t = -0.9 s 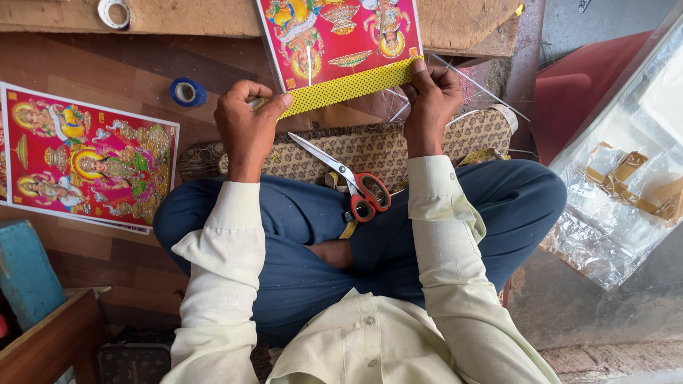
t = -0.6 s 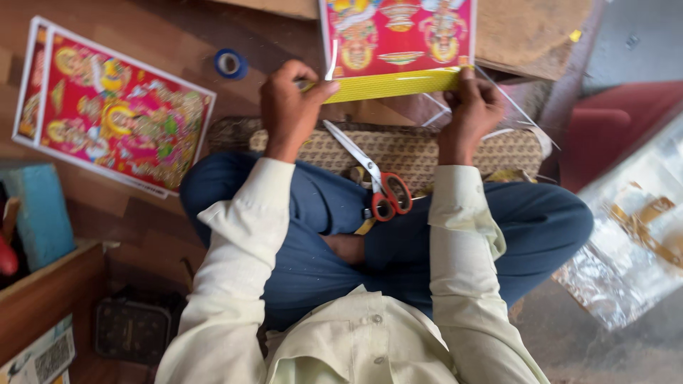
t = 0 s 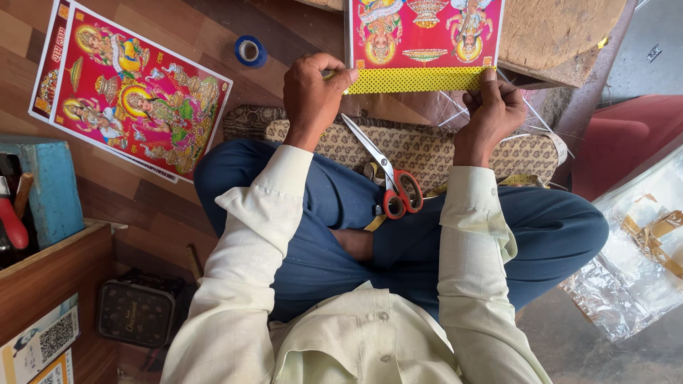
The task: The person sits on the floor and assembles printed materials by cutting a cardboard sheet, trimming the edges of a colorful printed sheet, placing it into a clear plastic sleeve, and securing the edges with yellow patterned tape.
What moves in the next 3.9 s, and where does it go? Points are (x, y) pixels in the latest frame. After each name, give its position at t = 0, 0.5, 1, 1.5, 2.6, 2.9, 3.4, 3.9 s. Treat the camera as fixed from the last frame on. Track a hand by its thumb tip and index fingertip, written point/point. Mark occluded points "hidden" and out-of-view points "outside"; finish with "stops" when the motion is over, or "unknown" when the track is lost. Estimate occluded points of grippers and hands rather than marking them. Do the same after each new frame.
orange-handled scissors: (387, 167) (387, 167) (387, 167) (387, 167) (386, 172) (390, 185) (358, 159) (357, 149)
left hand: (356, 72)/(343, 72) (354, 70)/(349, 72) (354, 67)/(351, 71) (356, 67)/(353, 70) (352, 57)/(362, 44) (346, 56)/(358, 41) (345, 63)/(359, 41) (343, 64)/(358, 41)
right hand: (495, 70)/(491, 86) (491, 71)/(499, 71) (476, 70)/(485, 60) (438, 99)/(453, 60) (398, 205)/(405, 178) (388, 201)/(391, 183) (365, 175)/(347, 170) (349, 170)/(345, 148)

